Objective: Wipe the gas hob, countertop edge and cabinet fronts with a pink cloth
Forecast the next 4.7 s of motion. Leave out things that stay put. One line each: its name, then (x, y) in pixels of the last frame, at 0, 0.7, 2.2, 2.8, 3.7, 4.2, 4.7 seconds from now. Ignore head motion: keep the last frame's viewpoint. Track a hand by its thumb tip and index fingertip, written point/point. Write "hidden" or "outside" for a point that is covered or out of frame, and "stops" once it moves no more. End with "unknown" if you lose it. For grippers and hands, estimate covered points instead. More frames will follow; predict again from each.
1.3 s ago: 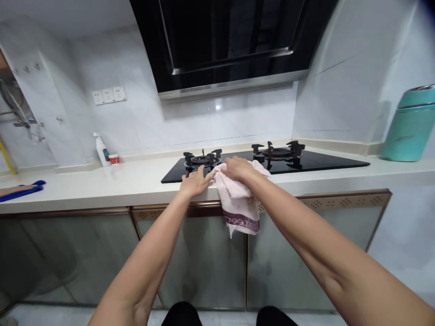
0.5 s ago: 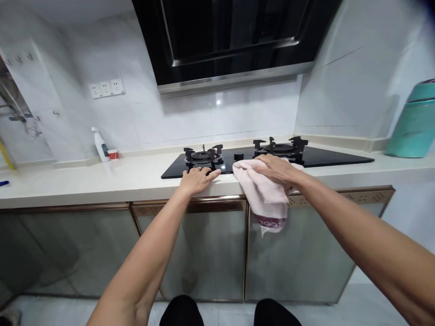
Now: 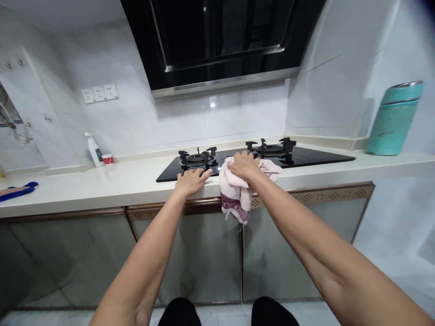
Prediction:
pink cloth with purple band: (239, 186) (275, 188) (224, 190) (234, 193) (160, 195) (220, 196) (226, 188)
left hand: (211, 172)/(205, 174) (209, 173)/(206, 174) (213, 175)/(205, 165) (232, 174)/(233, 165) (151, 178)/(153, 173) (223, 177)/(222, 169) (221, 165)/(221, 164)
right hand: (229, 162)/(233, 160) (273, 174)/(270, 165) (246, 159)/(248, 167) (247, 167)/(246, 167) (246, 167)/(245, 169) (245, 169)/(245, 168) (249, 168)/(247, 169)

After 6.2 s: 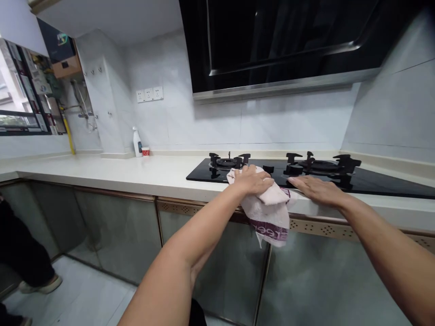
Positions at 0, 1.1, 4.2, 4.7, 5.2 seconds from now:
pink cloth with purple band: (265, 205) (192, 195) (243, 207) (190, 197) (235, 206)
left hand: (274, 179)/(272, 179) (186, 175)/(185, 173) (244, 201)/(236, 183) (186, 188)/(182, 176) (236, 194)/(226, 182)

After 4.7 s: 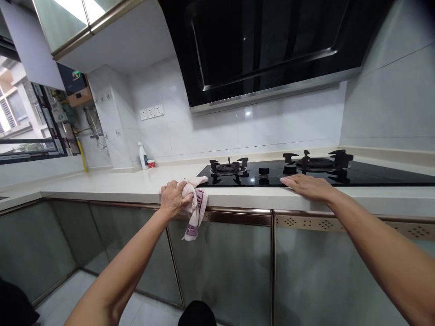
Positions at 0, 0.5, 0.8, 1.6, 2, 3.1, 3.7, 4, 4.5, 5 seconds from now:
pink cloth with purple band: (194, 203) (235, 208) (275, 210) (277, 217) (272, 211) (395, 211) (245, 206) (240, 205) (321, 212) (300, 206)
left hand: (190, 194)/(185, 184) (235, 197)/(226, 186) (282, 199)/(267, 186) (281, 204)/(271, 182) (231, 185)/(227, 184) (214, 184)/(211, 183) (214, 182)/(210, 182) (212, 180)/(209, 182) (213, 182)/(209, 182) (216, 184)/(209, 182)
right hand: (283, 179)/(282, 181) (282, 179)/(282, 181) (283, 179)/(282, 181) (270, 179)/(264, 182) (254, 185)/(260, 184) (365, 171)/(366, 163) (225, 184)/(229, 179) (224, 188)/(229, 182) (313, 192)/(317, 183) unknown

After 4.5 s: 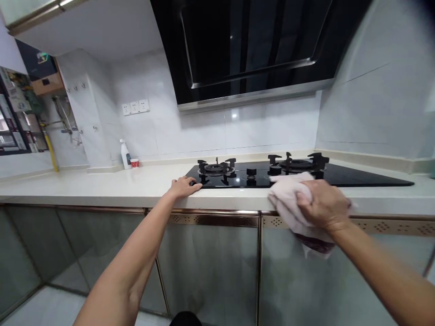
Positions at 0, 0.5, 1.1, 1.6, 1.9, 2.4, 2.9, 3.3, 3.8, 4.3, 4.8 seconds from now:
pink cloth with purple band: (304, 212) (286, 207) (267, 202) (219, 206) (245, 205) (338, 214) (324, 213) (258, 209) (237, 203) (235, 204) (239, 215)

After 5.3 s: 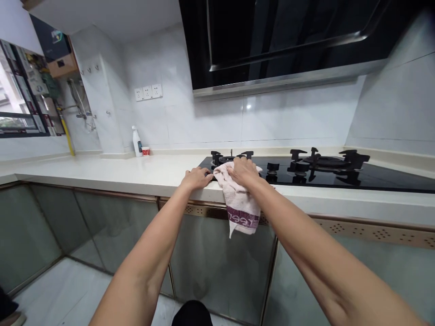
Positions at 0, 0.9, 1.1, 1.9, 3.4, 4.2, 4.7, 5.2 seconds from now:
pink cloth with purple band: (239, 195) (261, 208) (307, 212) (269, 206) (335, 208) (250, 203) (294, 207) (346, 208)
right hand: (229, 167)/(235, 164) (248, 192)/(255, 183) (296, 190)/(301, 182) (252, 181)/(261, 183) (319, 174)/(330, 178) (236, 178)/(241, 177) (276, 177)/(284, 179) (334, 170)/(342, 173)

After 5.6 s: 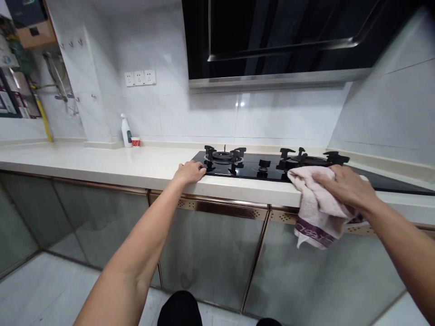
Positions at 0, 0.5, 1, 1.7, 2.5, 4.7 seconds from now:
pink cloth with purple band: (322, 202) (255, 199) (268, 203) (346, 210) (229, 199) (238, 196)
left hand: (205, 169)/(203, 170) (204, 169)/(202, 169) (203, 169)/(202, 169) (204, 169)/(202, 169) (203, 167)/(203, 170) (244, 160)/(231, 160)
right hand: (316, 174)/(324, 178) (241, 175)/(247, 174) (252, 176)/(258, 175) (344, 181)/(354, 188) (218, 170)/(223, 171) unknown

